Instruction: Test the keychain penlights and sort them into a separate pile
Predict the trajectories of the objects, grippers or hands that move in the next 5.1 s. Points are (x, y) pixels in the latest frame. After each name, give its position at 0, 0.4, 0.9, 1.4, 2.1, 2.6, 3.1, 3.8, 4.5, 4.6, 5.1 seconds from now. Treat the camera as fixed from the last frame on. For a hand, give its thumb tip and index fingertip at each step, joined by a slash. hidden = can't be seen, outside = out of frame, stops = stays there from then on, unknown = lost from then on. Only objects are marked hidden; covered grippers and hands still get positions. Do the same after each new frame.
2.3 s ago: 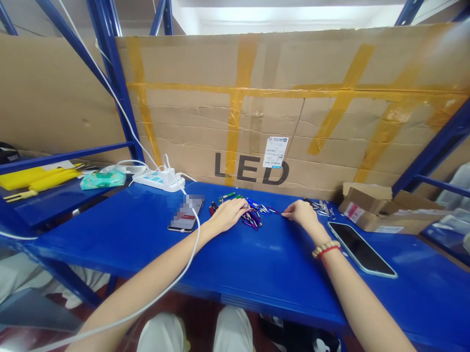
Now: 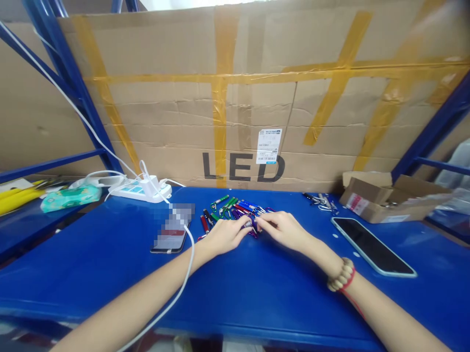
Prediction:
purple keychain penlight: (250, 223) (215, 201) (196, 187) (200, 190) (219, 207) (228, 211) (237, 221) (240, 231) (243, 234) (242, 231) (252, 222)
left hand: (249, 227)/(249, 226) (223, 195)/(224, 204) (204, 180)/(204, 183) (209, 184)/(209, 192) (221, 214)/(220, 210) (247, 223)/(240, 212) (252, 229)/(239, 227) (247, 234)/(235, 241) (242, 238)/(245, 247) (242, 234)/(247, 243) (249, 225)/(257, 229)
right hand: (257, 217)/(260, 231) (280, 218)/(288, 231) (279, 225)/(284, 237) (271, 224)/(280, 234) (271, 211)/(275, 220) (251, 224)/(245, 217) (258, 212)/(257, 215) (246, 229)/(244, 232) (245, 232)/(257, 250) (245, 228)/(255, 247) (256, 222)/(257, 229)

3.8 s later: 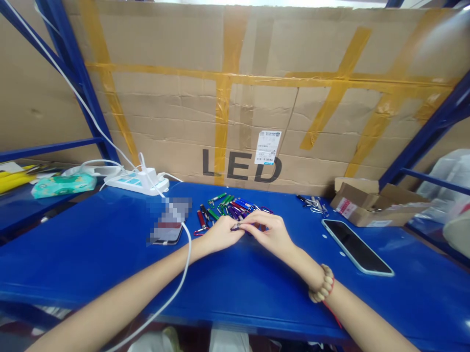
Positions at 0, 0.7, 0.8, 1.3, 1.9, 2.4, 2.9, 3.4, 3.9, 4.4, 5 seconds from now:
purple keychain penlight: (236, 227) (239, 230) (237, 227) (248, 218) (246, 226) (224, 201) (221, 213) (212, 195) (218, 201) (234, 209) (230, 211)
purple penlight head piece: (267, 211) (267, 211) (267, 211) (267, 211) (267, 211) (267, 211) (267, 211) (267, 211) (269, 214) (254, 208) (248, 219)
left hand: (242, 230)/(231, 236) (237, 234)/(239, 243) (237, 230)/(241, 239) (245, 221)/(252, 225) (244, 229)/(251, 230) (230, 198)/(232, 199) (230, 229)/(222, 215) (226, 202)/(214, 198) (234, 204)/(221, 204) (249, 209)/(250, 222) (251, 217)/(234, 216)
right hand: (242, 224)/(240, 227) (241, 227)/(251, 246) (241, 223)/(250, 242) (252, 219)/(252, 226) (248, 226)/(257, 243) (259, 206)/(264, 222) (268, 202)/(274, 216) (273, 201)/(275, 210) (273, 216)/(272, 218) (255, 208)/(254, 212) (244, 223)/(246, 222)

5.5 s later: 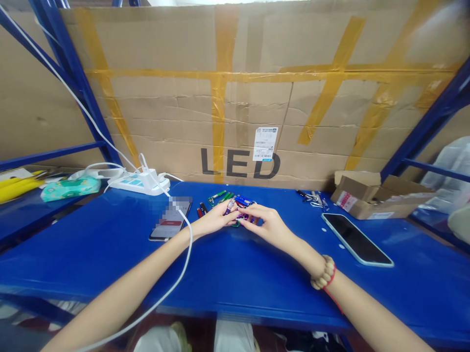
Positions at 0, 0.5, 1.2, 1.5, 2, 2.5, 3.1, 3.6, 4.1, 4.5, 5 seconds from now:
purple keychain penlight: (230, 207) (229, 207) (232, 209) (231, 208) (231, 208) (234, 213) (236, 216) (238, 219) stops
left hand: (246, 211)/(234, 212) (242, 211)/(232, 211) (243, 205)/(237, 215) (244, 207)/(237, 214) (241, 207)/(232, 212) (245, 214)/(234, 218) (252, 224)/(230, 222) (249, 232)/(233, 234) (246, 227)/(234, 232) (248, 226)/(234, 232) (244, 226)/(235, 230)
right hand: (242, 221)/(235, 212) (238, 225)/(234, 220) (244, 216)/(239, 214) (244, 215)/(240, 216) (243, 217)/(237, 208) (240, 226)/(240, 228) (248, 211)/(241, 213) (244, 215)/(234, 208) (243, 212)/(234, 207) (243, 211)/(234, 208) (244, 208)/(233, 205)

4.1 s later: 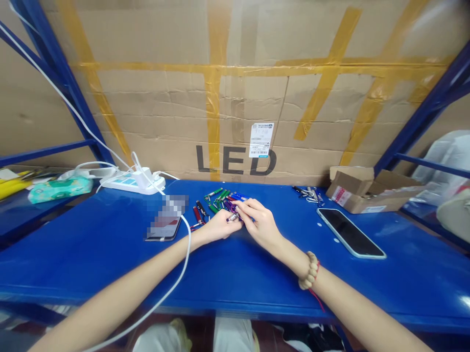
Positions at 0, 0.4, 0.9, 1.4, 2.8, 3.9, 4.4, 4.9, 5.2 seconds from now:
purple keychain penlight: (235, 216) (234, 217) (234, 218) (256, 191) (269, 201) stops
purple keychain penlight: hidden hidden hidden hidden hidden (242, 216) (242, 216) (248, 217) (253, 215)
left hand: (242, 224)/(230, 229) (244, 223)/(230, 230) (240, 224)/(231, 227) (234, 203)/(225, 204) (199, 193)/(204, 194) (207, 195)/(208, 194) (222, 217)/(220, 218) (224, 219)/(231, 222) (222, 218)/(230, 222)
right hand: (238, 209)/(229, 205) (239, 208)/(230, 206) (240, 206)/(229, 202) (264, 186)/(260, 188) (263, 218)/(261, 219) (361, 165)/(368, 158) (248, 218)/(236, 208) (248, 212)/(245, 215) (249, 211)/(245, 208)

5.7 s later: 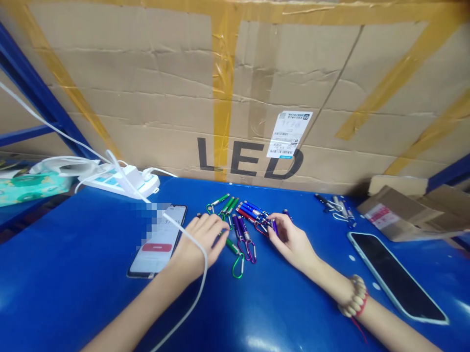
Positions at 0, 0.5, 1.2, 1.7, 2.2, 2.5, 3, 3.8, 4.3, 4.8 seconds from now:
purple keychain penlight: (286, 214) (286, 214) (285, 213) (252, 242) (259, 251) (257, 248) (255, 256) (245, 261) (252, 260) (252, 261)
purple keychain penlight: (272, 227) (262, 251) stops
left hand: (225, 228)/(226, 231) (187, 207)/(191, 205) (247, 225)/(245, 223) (248, 238)/(252, 236) (246, 242)/(257, 241) (246, 243)/(254, 236) (248, 245)/(248, 246) (235, 242)/(254, 245) (236, 239)/(252, 243) (237, 242)/(252, 247)
right hand: (269, 228)/(266, 219) (270, 225)/(263, 216) (284, 215)/(280, 209) (257, 254)/(242, 243) (252, 252)/(253, 242) (252, 253)/(245, 242) (245, 260)/(241, 264) (238, 275)/(231, 251) (246, 270)/(240, 259) (243, 268)/(239, 259)

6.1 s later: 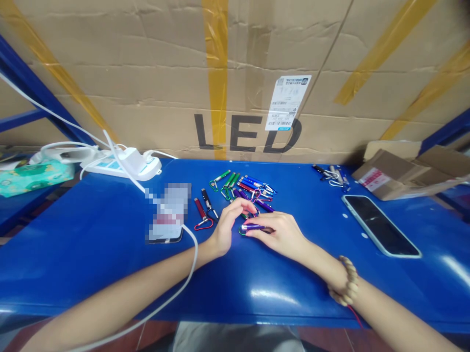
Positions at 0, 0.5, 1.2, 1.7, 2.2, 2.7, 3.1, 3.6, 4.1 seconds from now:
purple keychain penlight: (255, 228) (255, 226) (254, 225) (256, 223) (256, 222) (254, 224) (252, 227) (282, 192) (325, 174)
left hand: (242, 205)/(255, 213) (242, 206)/(254, 214) (242, 206)/(253, 214) (243, 206)/(253, 214) (243, 206)/(253, 214) (244, 206)/(254, 214) (244, 206)/(254, 214) (240, 202)/(244, 198) (240, 202)/(244, 204)
right hand: (245, 230)/(242, 227) (246, 229)/(243, 225) (246, 230)/(243, 225) (246, 227)/(247, 224) (251, 221)/(250, 227) (247, 228)/(244, 228) (250, 224)/(245, 228) (278, 191)/(277, 186) (315, 181)/(315, 178)

